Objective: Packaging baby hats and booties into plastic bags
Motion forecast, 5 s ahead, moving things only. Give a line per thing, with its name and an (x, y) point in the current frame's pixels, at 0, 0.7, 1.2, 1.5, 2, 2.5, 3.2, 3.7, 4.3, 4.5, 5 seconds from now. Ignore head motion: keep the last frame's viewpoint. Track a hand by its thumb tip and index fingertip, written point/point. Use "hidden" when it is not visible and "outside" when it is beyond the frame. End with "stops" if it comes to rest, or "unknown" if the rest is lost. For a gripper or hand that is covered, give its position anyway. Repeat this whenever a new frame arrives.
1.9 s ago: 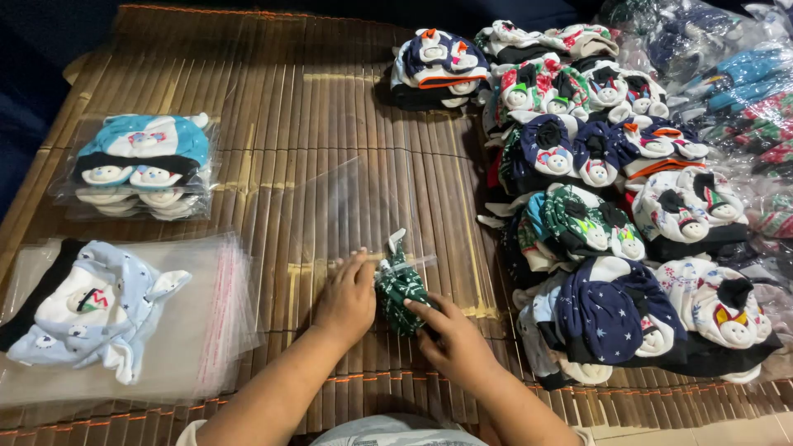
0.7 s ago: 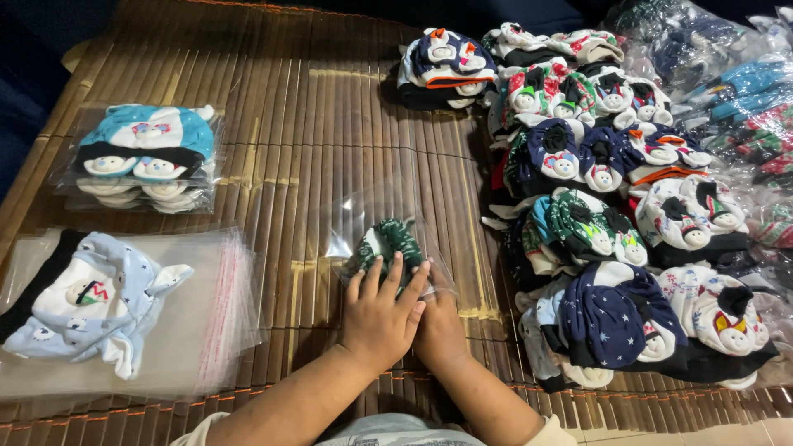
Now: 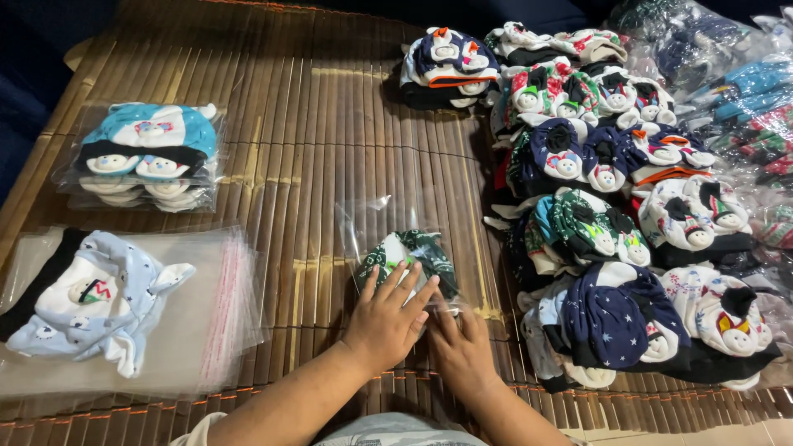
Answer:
green patterned baby hat and booties set: (406, 260) (404, 252) (392, 220) (396, 215) (389, 217) (390, 220) (398, 240) stops
clear plastic bag: (399, 251) (394, 243) (392, 236) (395, 232) (388, 232) (390, 241) (396, 261) stops
left hand: (426, 314)/(434, 277) (432, 326)/(450, 294) (432, 313)/(448, 281) (434, 309)/(447, 282) (422, 330)/(429, 279) (348, 251)/(334, 228) (353, 251)/(348, 231) (390, 238)/(388, 198) (389, 238)/(386, 200) (389, 235)/(388, 198) (381, 304)/(379, 244)
right hand: (433, 334)/(429, 312) (392, 312)/(383, 275) (371, 258)/(374, 226) (375, 276)/(376, 240) (387, 309)/(380, 274) (451, 243)/(454, 242) (463, 248)/(470, 251) (396, 232)/(400, 201) (395, 232)/(401, 203) (403, 231)/(404, 205) (419, 307)/(417, 249)

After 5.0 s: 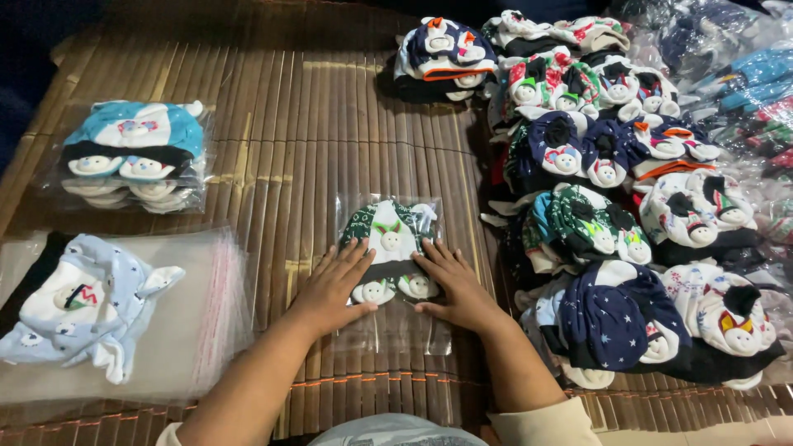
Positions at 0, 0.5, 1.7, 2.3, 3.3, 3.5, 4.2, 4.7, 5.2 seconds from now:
clear plastic bag: (390, 270) (392, 261) (386, 270) (392, 269) (393, 270) (391, 270) (391, 270) (392, 262) (391, 250)
left hand: (378, 309)/(375, 249) (376, 294)/(376, 251) (393, 250)/(380, 213) (334, 256)/(328, 248) (335, 298)/(336, 297) (334, 298)/(334, 292) (334, 303)/(338, 300) (332, 283)/(334, 280) (330, 277)/(329, 277)
right hand: (416, 312)/(413, 254) (414, 293)/(411, 253) (392, 251)/(396, 217) (456, 261)/(457, 251) (456, 289)/(455, 296) (452, 294)/(451, 295) (448, 302)/(449, 299) (455, 286)/(457, 286) (454, 285)/(455, 281)

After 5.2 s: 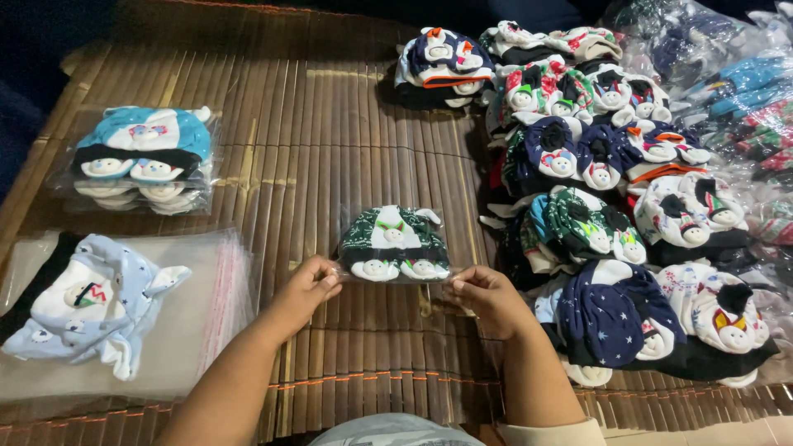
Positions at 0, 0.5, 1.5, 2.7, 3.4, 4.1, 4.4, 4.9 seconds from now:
green patterned baby hat and booties set: (393, 243) (387, 246) (388, 257) stops
left hand: (333, 276)/(332, 276) (331, 289)/(330, 288) (329, 289)/(317, 288) (384, 237)/(384, 206) stops
right hand: (455, 284)/(456, 280) (441, 297)/(441, 289) (443, 302)/(452, 302) (388, 237)/(397, 213) (390, 235)/(398, 212) (391, 234)/(398, 215) (390, 236)/(399, 213) (396, 234)/(402, 210)

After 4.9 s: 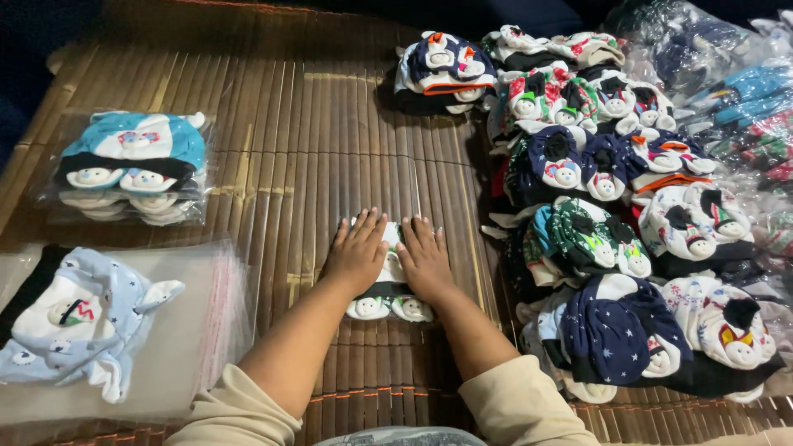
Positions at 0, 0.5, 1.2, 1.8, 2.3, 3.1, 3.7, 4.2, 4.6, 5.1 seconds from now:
green patterned baby hat and booties set: (390, 269) (398, 271) (394, 271) (394, 269) (393, 268) (362, 246) (186, 129) (155, 146) stops
clear plastic bag: (390, 270) (398, 271) (394, 271) (394, 270) (393, 270) (362, 246) (186, 131) (155, 147) stops
left hand: (384, 243)/(385, 216) (400, 264)/(399, 233) (397, 266)/(395, 236) (341, 270)/(329, 258) (353, 279)/(334, 271) (327, 249)/(323, 219) (127, 126)/(127, 106) (89, 146)/(80, 130) (84, 145)/(64, 117) (73, 165)/(24, 185)
right hand: (399, 245)/(405, 220) (401, 259)/(404, 235) (398, 265)/(400, 239) (380, 331)/(377, 271) (386, 323)/(385, 273) (402, 321)/(411, 273) (389, 331)/(403, 283) (388, 331)/(406, 282) (392, 330)/(408, 280) (396, 332)/(411, 282)

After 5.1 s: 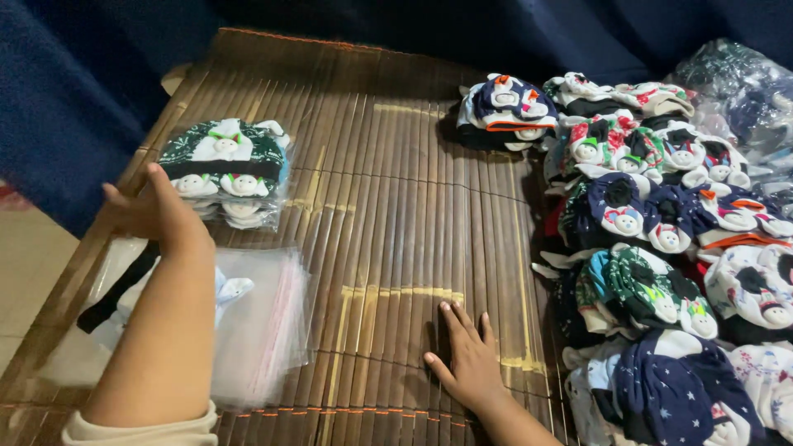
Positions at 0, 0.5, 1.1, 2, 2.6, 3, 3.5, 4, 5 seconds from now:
green patterned baby hat and booties set: (223, 157) (226, 158) (243, 142) (248, 103) (251, 102) stops
clear plastic bag: (223, 159) (226, 160) (243, 143) (248, 104) (250, 103) stops
stack of bagged sets with turquoise hat: (233, 204) (240, 201) (258, 184) (268, 148) (260, 148) (252, 152) stops
navy star-print baby hat: (679, 383) (679, 383) (679, 383) (679, 383) (679, 383) (679, 383) (679, 383) (666, 365) (685, 372)
navy star-print baby bootie: (675, 404) (675, 404) (675, 404) (675, 404) (675, 404) (675, 404) (670, 396) (664, 388) (671, 387)
navy star-print baby bootie: (727, 401) (727, 401) (727, 401) (727, 401) (727, 401) (727, 401) (727, 401) (719, 389) (731, 380)
left hand: (151, 168)/(108, 183) (171, 165)/(202, 171) (218, 151)/(231, 164) (223, 111)/(235, 114) (209, 119)/(228, 114) (300, 173)/(279, 186) (544, 315)/(541, 307) (626, 368)/(602, 339) (648, 361)/(661, 333)
right hand: (428, 355)/(447, 307) (426, 355)/(444, 308) (424, 353)/(442, 307) (420, 355)/(441, 306) (421, 355)/(443, 307) (430, 352)/(444, 312) (647, 361)/(648, 347) (699, 390)/(731, 389) (745, 401)/(764, 378)

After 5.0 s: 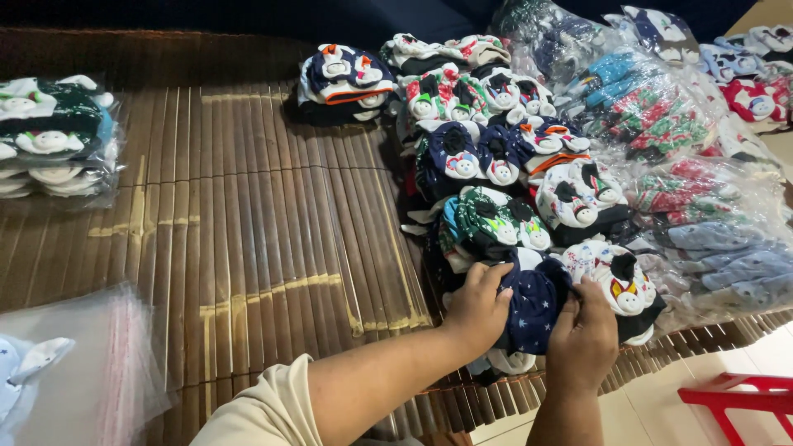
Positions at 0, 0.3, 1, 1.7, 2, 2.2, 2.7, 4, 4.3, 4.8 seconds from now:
navy star-print baby hat: (530, 295) (528, 295) (496, 279) (296, 272) (293, 277) stops
navy star-print baby bootie: (523, 311) (523, 311) (478, 300) (281, 296) (276, 294) (263, 285) (224, 288) stops
navy star-print baby bootie: (560, 291) (564, 285) (534, 289) (333, 270) (327, 272) (327, 270) (369, 262) (366, 269) stops
left hand: (506, 294)/(511, 267) (515, 309)/(498, 257) (456, 297)/(479, 260) (321, 315)/(311, 273) (303, 324)/(303, 276) (275, 301)/(276, 273) (217, 305)/(198, 289) (291, 323)/(295, 289) stops
right hand: (574, 305)/(581, 283) (564, 300)/(586, 286) (522, 309)/(549, 293) (321, 306)/(321, 277) (330, 313)/(318, 278) (336, 298)/(324, 272) (377, 280)/(377, 251) (337, 322)/(324, 299) (348, 323)/(336, 285) (367, 309)/(363, 270)

